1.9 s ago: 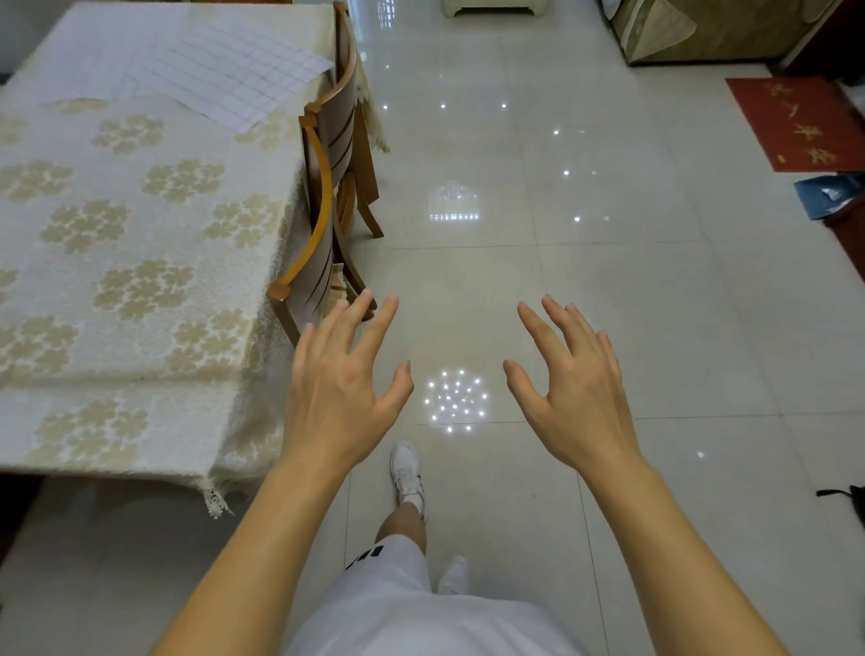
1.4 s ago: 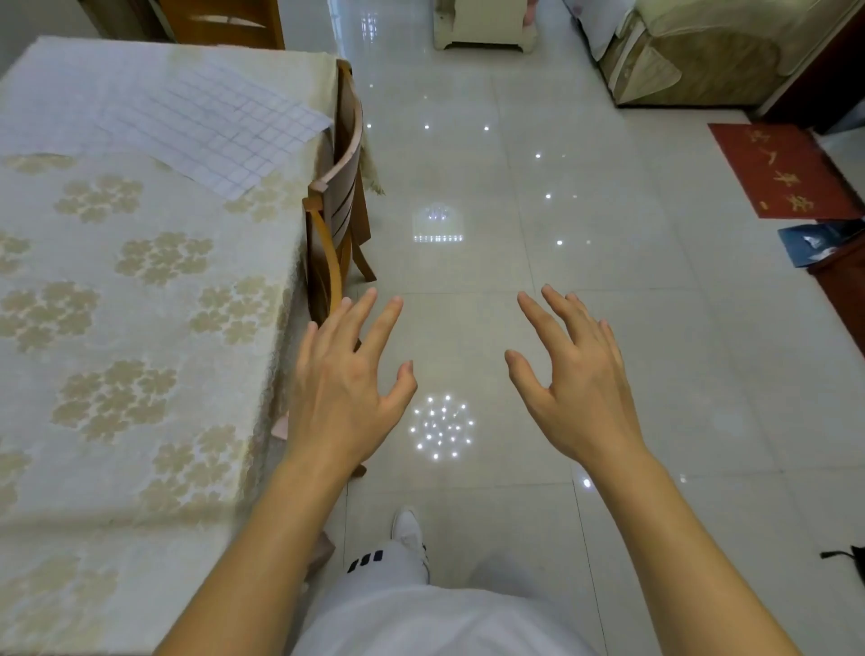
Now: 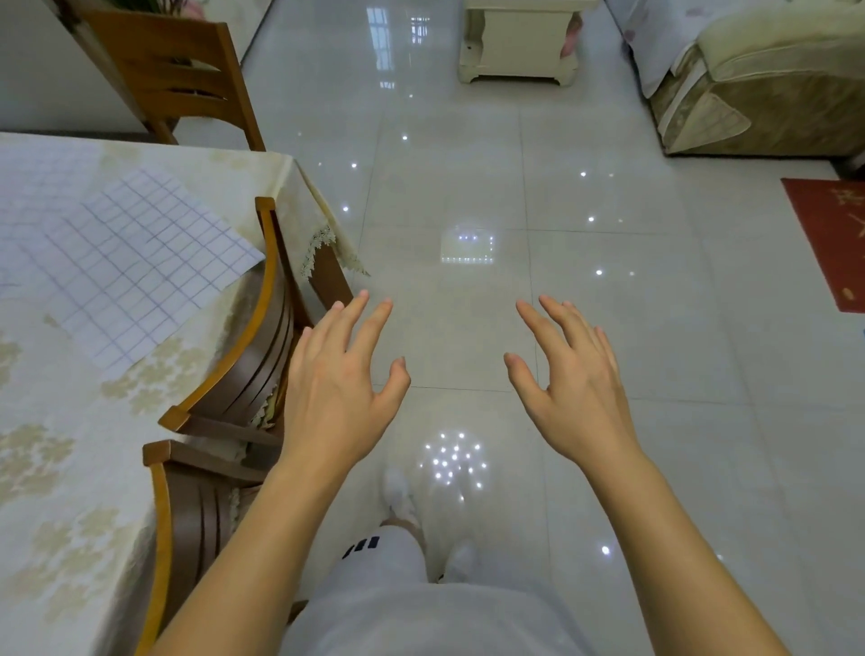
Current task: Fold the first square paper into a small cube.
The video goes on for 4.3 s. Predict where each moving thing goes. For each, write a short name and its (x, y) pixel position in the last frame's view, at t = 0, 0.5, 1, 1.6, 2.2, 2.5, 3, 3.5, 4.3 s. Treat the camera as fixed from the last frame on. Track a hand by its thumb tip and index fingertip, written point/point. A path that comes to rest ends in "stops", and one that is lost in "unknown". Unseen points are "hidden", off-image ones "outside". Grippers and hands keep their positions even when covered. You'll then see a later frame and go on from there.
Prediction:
left hand: (396, 361)/(380, 302) (371, 190)/(359, 152) (365, 118)/(355, 90) (387, 46)/(371, 31) (343, 33)/(319, 28) (292, 44)/(267, 40) (194, 41)/(166, 48) (143, 83)/(117, 102) (190, 184)/(176, 207)
right hand: (517, 355)/(525, 306) (464, 191)/(473, 161) (425, 104)/(435, 87) (431, 32)/(431, 13) (375, 21)/(363, 5) (323, 29)/(309, 20) (213, 33)/(192, 22) (138, 55)/(115, 62) (136, 156)/(121, 180)

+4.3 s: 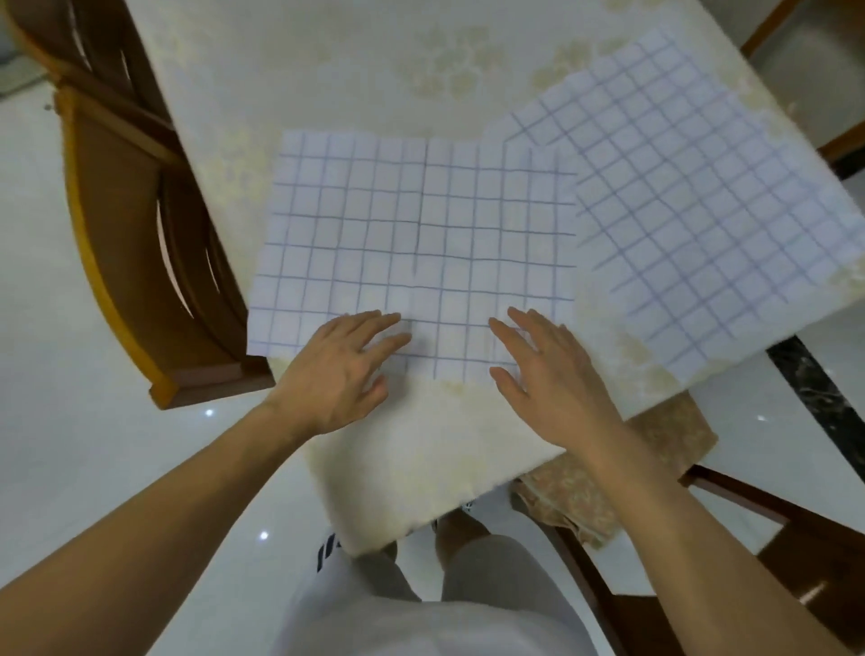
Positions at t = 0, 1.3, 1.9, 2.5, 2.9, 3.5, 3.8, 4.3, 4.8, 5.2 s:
white grid-patterned paper sheet: (419, 250) (420, 259) (412, 295) (435, 350) (434, 359) (437, 314) (430, 308) (420, 296) stops
left hand: (383, 382)/(398, 342) (374, 366)/(388, 331) (353, 397)/(384, 366) (310, 472)/(333, 424) (306, 473)/(316, 421) (302, 291)/(315, 252) (309, 267)/(326, 238) (360, 364)/(352, 308) (379, 362)/(369, 302) (352, 362)/(358, 308)
right hand: (499, 365)/(496, 320) (440, 359)/(430, 339) (469, 409)/(452, 374) (563, 472)/(533, 427) (588, 426)/(559, 385) (520, 249)/(514, 228) (495, 222)/(502, 222) (474, 303)/(476, 260) (463, 350)/(460, 300) (469, 353)/(460, 306)

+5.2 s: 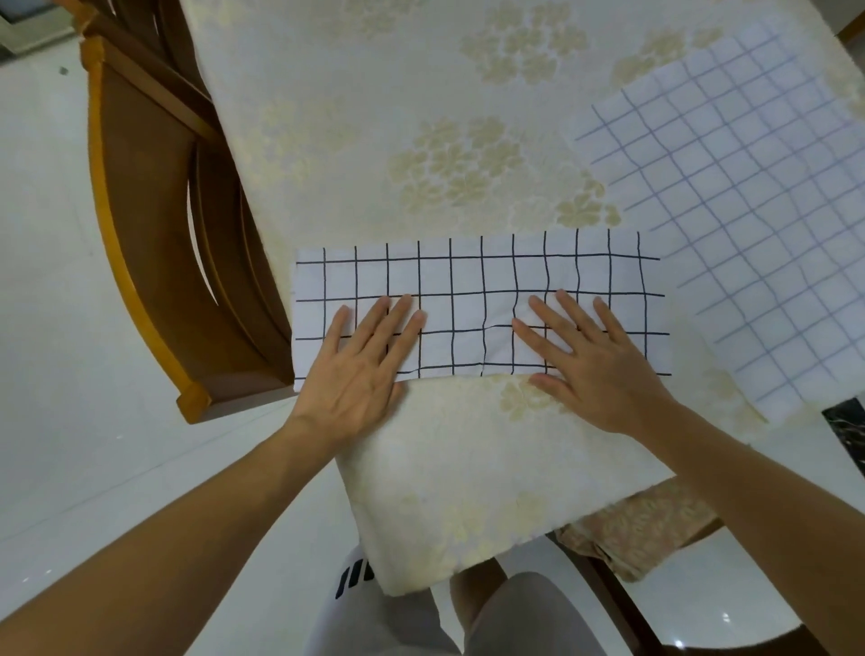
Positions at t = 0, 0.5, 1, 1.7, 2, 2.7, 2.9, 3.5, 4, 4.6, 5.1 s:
white grid-patterned paper sheet: (482, 308) (481, 309) (477, 307) (475, 313) (479, 314) (455, 306) (474, 318) (492, 307) (510, 316) (577, 332) (514, 322)
left hand: (403, 375)/(412, 314) (435, 332)/(437, 278) (410, 310)/(400, 258) (432, 341)/(428, 284) (442, 336)/(443, 280) (508, 326)/(543, 285) (564, 275)/(595, 262) (633, 291)/(656, 282) (656, 305)/(670, 300) (726, 290)/(772, 295) (624, 268)/(679, 284)
right hand: (534, 373)/(526, 318) (533, 310)/(550, 256) (543, 279)/(563, 229) (556, 308)/(590, 254) (558, 306)/(590, 257) (599, 305)/(639, 267) (676, 346)/(701, 337) (648, 332)/(681, 350) (680, 343)/(693, 346) (736, 362)/(736, 351) (631, 359)/(663, 314)

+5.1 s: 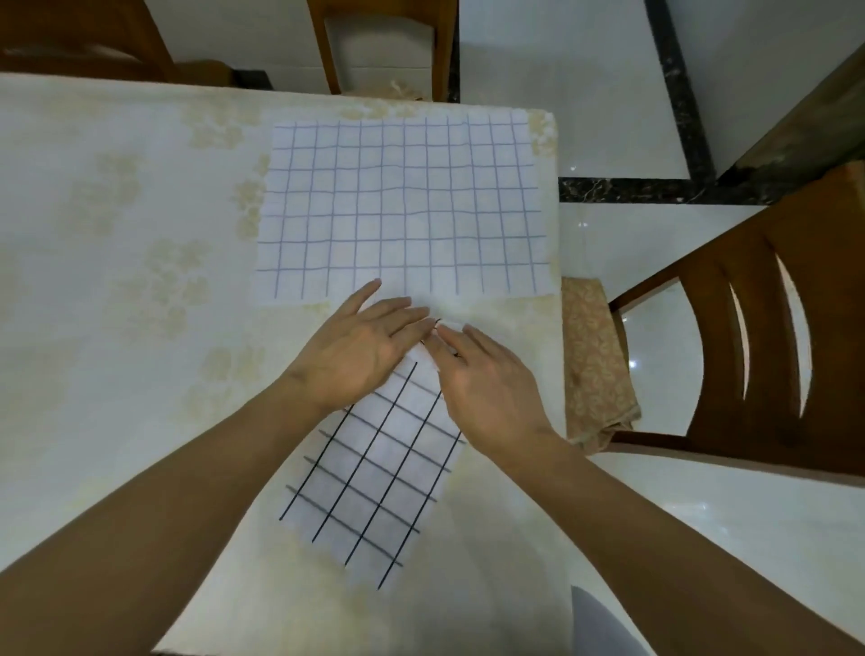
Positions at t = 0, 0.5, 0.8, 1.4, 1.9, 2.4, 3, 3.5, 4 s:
white grid-patterned paper sheet: (385, 453) (361, 478) (366, 472) (374, 469) (382, 473) (385, 473) (378, 473) stops
left hand: (391, 344)/(423, 317) (309, 468)/(353, 433) (300, 522)/(335, 486) (358, 457)/(374, 423) (392, 425)/(398, 376) (378, 471)/(374, 414) (365, 514)/(359, 452) (364, 489)/(369, 436) (398, 392)/(411, 366)
right hand: (460, 378)/(439, 339) (386, 500)/(376, 464) (369, 560)/(359, 518) (403, 476)/(405, 437) (395, 456)/(427, 394) (391, 477)/(423, 413) (366, 537)/(398, 464) (403, 513)/(415, 459) (451, 426)/(456, 405)

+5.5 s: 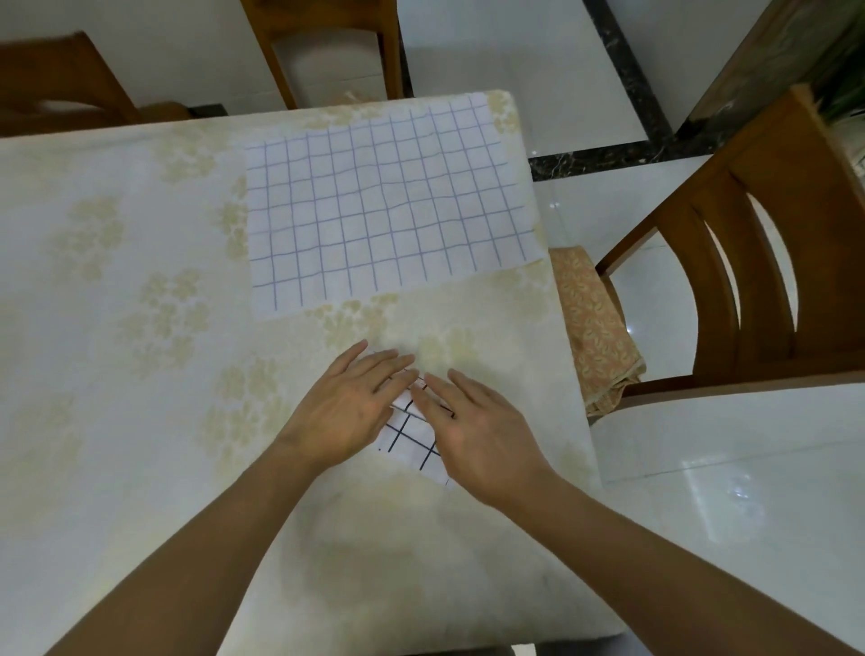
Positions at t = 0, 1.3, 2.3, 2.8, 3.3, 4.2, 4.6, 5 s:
white grid-patterned paper sheet: (419, 430) (409, 417) (410, 421) (413, 422) (408, 420) (431, 400) (466, 423) (522, 395)
left hand: (387, 402)/(407, 373) (401, 411)/(411, 366) (358, 391)/(346, 361) (359, 391)/(342, 373) (354, 387)/(343, 387) (348, 387)/(375, 393) (375, 406)/(390, 444) (429, 384)/(441, 413)
right hand: (451, 430)/(427, 391) (401, 437)/(433, 380) (475, 431)/(500, 392) (463, 437)/(483, 454) (458, 430)/(470, 443) (491, 359)/(487, 361) (550, 365)/(538, 389) (605, 331)/(594, 362)

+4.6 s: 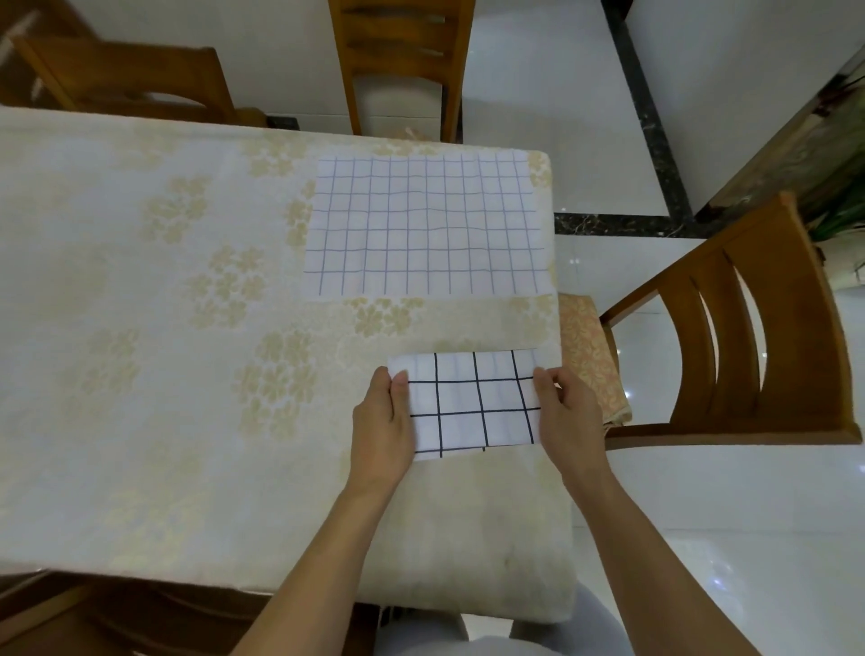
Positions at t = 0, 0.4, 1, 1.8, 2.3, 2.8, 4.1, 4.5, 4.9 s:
white grid-patterned paper sheet: (466, 402) (515, 388) (564, 397) outside outside outside outside outside outside
left hand: (398, 373)/(405, 404) (444, 364)/(448, 390) (502, 404)/(513, 430) outside outside unknown
right hand: (541, 370)/(528, 389) (588, 350)/(576, 374) (608, 331)/(617, 360) outside outside outside outside outside outside

